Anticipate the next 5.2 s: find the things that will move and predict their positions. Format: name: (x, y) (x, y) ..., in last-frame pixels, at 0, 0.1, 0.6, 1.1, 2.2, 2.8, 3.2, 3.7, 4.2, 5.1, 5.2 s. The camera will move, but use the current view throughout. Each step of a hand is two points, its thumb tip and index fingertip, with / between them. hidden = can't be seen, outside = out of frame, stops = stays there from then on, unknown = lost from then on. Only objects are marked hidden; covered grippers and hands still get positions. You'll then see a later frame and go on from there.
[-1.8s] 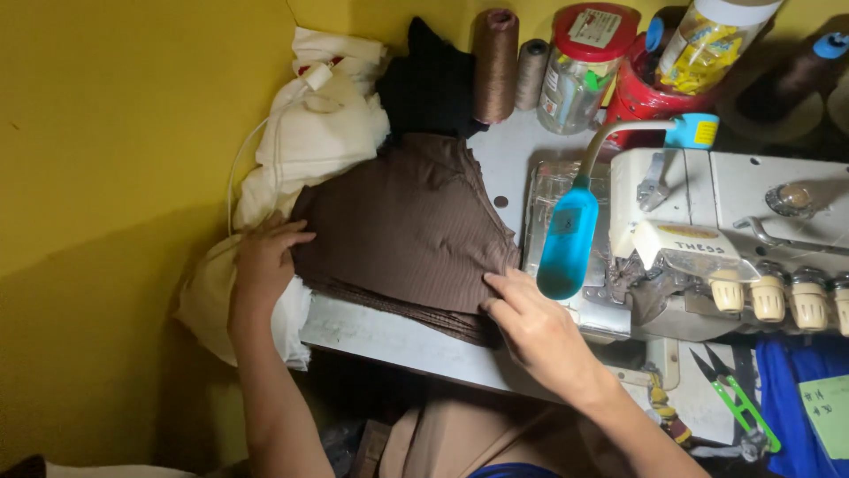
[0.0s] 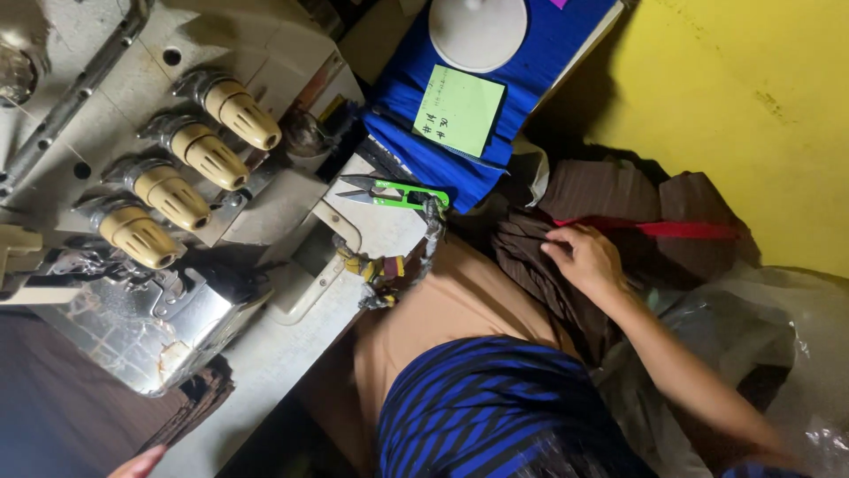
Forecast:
brown pleated garment piece: (537, 259) (539, 260) (525, 275) (368, 402) (175, 442) (219, 371) (235, 364) (175, 372) (133, 327) (102, 379) (88, 384)
left hand: (150, 476)/(152, 446) (194, 464)/(197, 433) (501, 381)/(487, 322) (344, 429)/(362, 409) outside (114, 395)/(60, 361) (95, 388)/(29, 352) (29, 314)/outside outside outside outside/(67, 452)
right hand: (549, 246)/(551, 238) (542, 260)/(551, 255) (531, 285)/(536, 268) (401, 375)/(365, 376) (344, 401)/(368, 398) (373, 415)/(382, 413) (385, 404)/(401, 394) (336, 392)/(371, 376) (282, 352)/(275, 354) (296, 405)/(269, 321) (299, 415)/(267, 351)

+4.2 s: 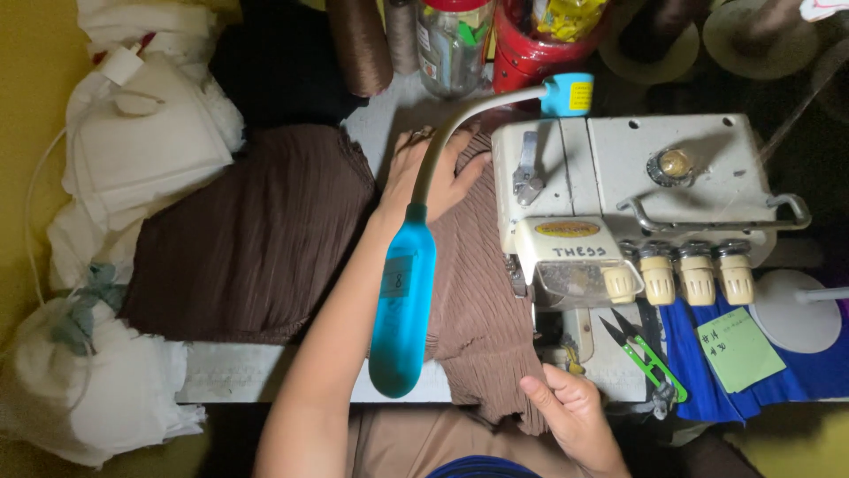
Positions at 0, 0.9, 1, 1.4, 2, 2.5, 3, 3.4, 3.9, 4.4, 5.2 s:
brown pleated garment piece: (471, 279) (464, 299) (461, 296) (448, 285) (456, 286) (456, 249) (398, 231) (367, 250) (387, 267) (427, 301) (426, 287)
left hand: (484, 159)/(472, 129) (411, 343)/(411, 319) (487, 380)/(480, 338) (500, 339)/(496, 287) (490, 238)/(484, 183) (476, 158)/(471, 132) (373, 154)/(367, 157) (473, 322)/(478, 279) (505, 352)/(524, 316) (403, 243)/(386, 238) (448, 310)/(495, 297)
right hand: (527, 382)/(508, 375) (514, 428)/(547, 357) (508, 436)/(540, 376) (511, 429)/(515, 394) (505, 382)/(513, 349) (498, 346)/(498, 314) (458, 349)/(467, 312) (494, 369)/(493, 366) (524, 375)/(520, 357) (502, 360)/(524, 381) (507, 367)/(505, 352)

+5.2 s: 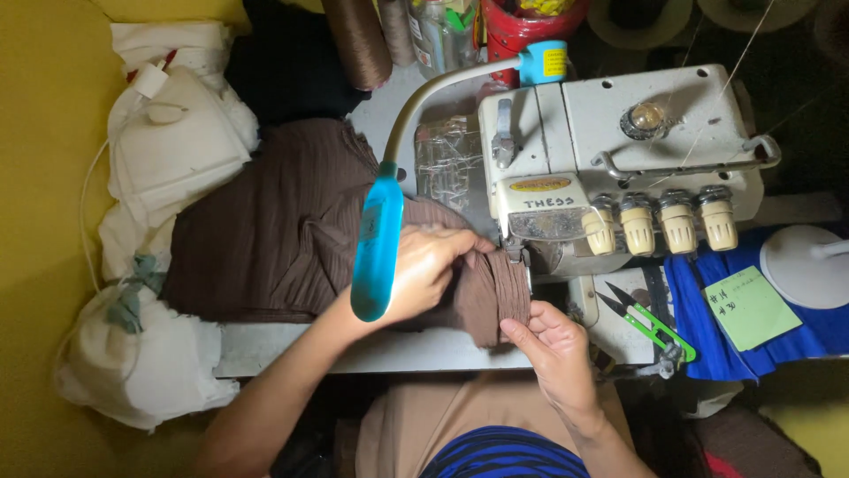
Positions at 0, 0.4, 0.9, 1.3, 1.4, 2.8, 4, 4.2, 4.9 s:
brown pleated garment piece: (424, 252) (416, 273) (421, 284) (424, 279) (422, 280) (396, 257) (354, 247) (336, 252) (358, 197)
green thread snips: (649, 323) (649, 323) (649, 323) (649, 323) (649, 323) (649, 323) (639, 323) (565, 328) (562, 345)
left hand: (443, 268)/(486, 254) (504, 283)/(495, 279) (510, 249)/(483, 247) (511, 252)/(485, 249) (510, 252)/(489, 250) (508, 303)/(505, 278) (417, 182)/(410, 172) (385, 210)/(387, 219) (298, 181)/(327, 154)
right hand: (507, 326)/(505, 312) (509, 327)/(509, 308) (554, 320)/(518, 306) (512, 332)/(509, 310) (512, 330)/(509, 311) (531, 334)/(543, 319) (629, 343)/(647, 320) (556, 335)/(574, 308) (550, 349)/(558, 339)

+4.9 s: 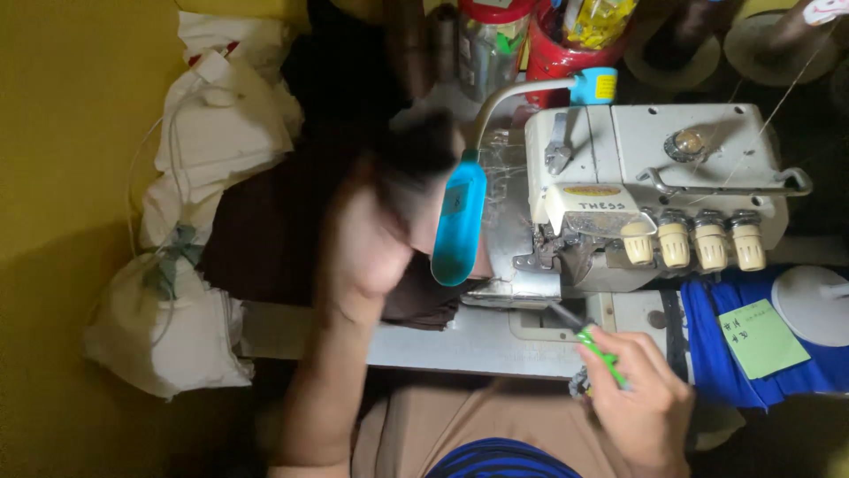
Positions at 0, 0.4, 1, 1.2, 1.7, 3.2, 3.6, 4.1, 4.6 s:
brown pleated garment piece: (418, 186) (330, 218) (342, 220) (368, 242) (494, 335) (503, 277) (498, 268) (501, 229) (500, 246)
green thread snips: (593, 345) (675, 346) (664, 338) stops
left hand: (367, 165)/(395, 144) (212, 202)/(199, 184) (420, 305)/(425, 304) (456, 363)/(459, 353) (509, 225)/(506, 215) (519, 195)/(514, 145) (515, 142)/(505, 121) (519, 239)/(508, 225) (517, 304)/(507, 270)
right hand: (580, 348)/(589, 339) (662, 349)/(683, 335) (564, 351)/(566, 329) (488, 410)/(453, 302) (535, 403)/(521, 384) (546, 385)/(527, 385) (548, 346)/(529, 331) (528, 365)/(517, 346) (554, 337)/(547, 319)

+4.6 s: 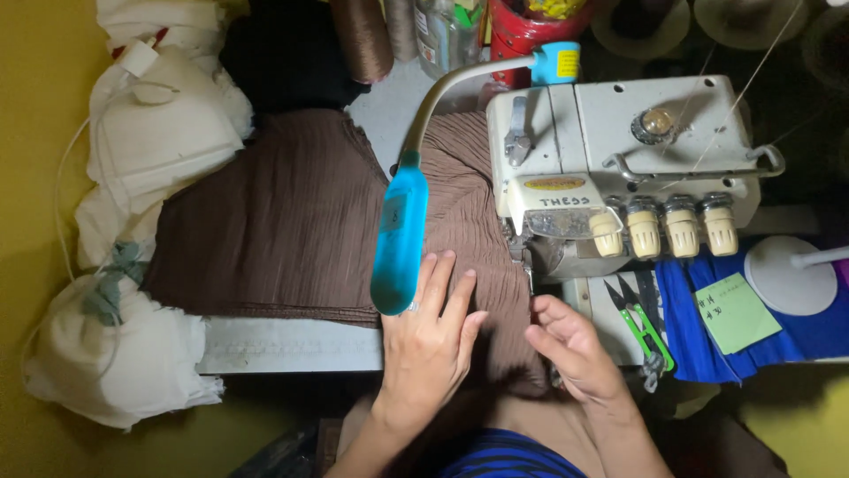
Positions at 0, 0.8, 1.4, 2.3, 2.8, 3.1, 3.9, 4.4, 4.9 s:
brown pleated garment piece: (464, 246) (465, 277) (462, 240) (393, 217) (377, 214) (388, 219) (417, 257) (439, 323) (446, 281)
left hand: (482, 311)/(471, 275) (480, 244)/(470, 195) (465, 160)/(454, 119) (354, 129)/(345, 135) (491, 320)/(503, 273) (514, 316)/(528, 276) (257, 177)/(248, 176) (428, 290)/(460, 270) (511, 305)/(498, 303)
right hand: (527, 337)/(518, 317) (493, 371)/(500, 356) (499, 336)/(510, 306) (459, 310)/(466, 283) (491, 345)/(494, 347) (521, 348)/(525, 316) (503, 329)/(504, 329) (503, 332)/(503, 318) (506, 338)/(514, 313)

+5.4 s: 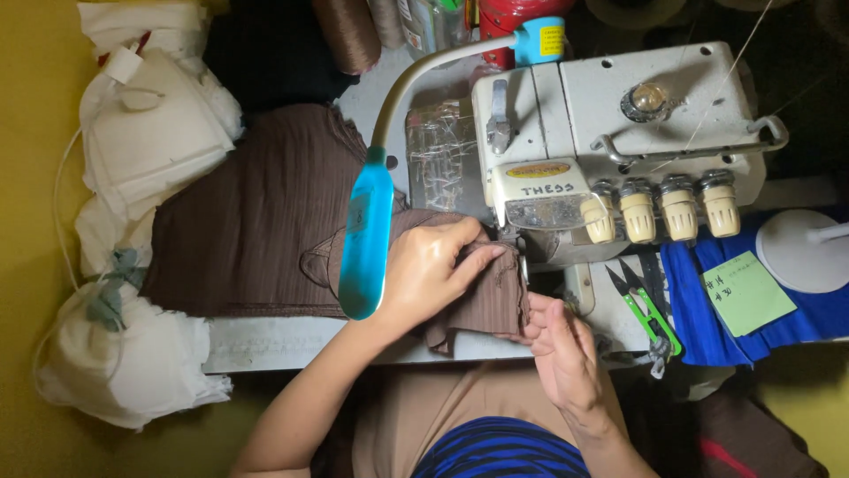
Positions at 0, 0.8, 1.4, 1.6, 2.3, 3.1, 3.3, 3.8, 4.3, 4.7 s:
brown pleated garment piece: (444, 299) (437, 287) (427, 289) (418, 261) (416, 249) (378, 216) (397, 225) (377, 255) (365, 251) (456, 295)
green thread snips: (642, 307) (642, 307) (642, 307) (642, 307) (642, 307) (632, 303) (634, 321) (504, 252) (663, 336) (714, 337)
left hand: (497, 248)/(469, 252) (476, 237)/(465, 239) (472, 241)/(470, 250) (506, 292)/(504, 248) (500, 278)/(476, 245) (457, 167)/(430, 138) (447, 173)/(422, 195) (421, 228)/(401, 205) (324, 249)/(332, 216) (538, 335)/(540, 338)
right hand: (554, 307)/(521, 292) (513, 318)/(517, 319) (503, 328)/(499, 350) (522, 332)/(513, 354) (523, 287)/(516, 316) (632, 326)/(645, 294) (625, 335)/(638, 301) (512, 264)/(512, 247) (640, 332)/(644, 307) (506, 394)/(549, 335)

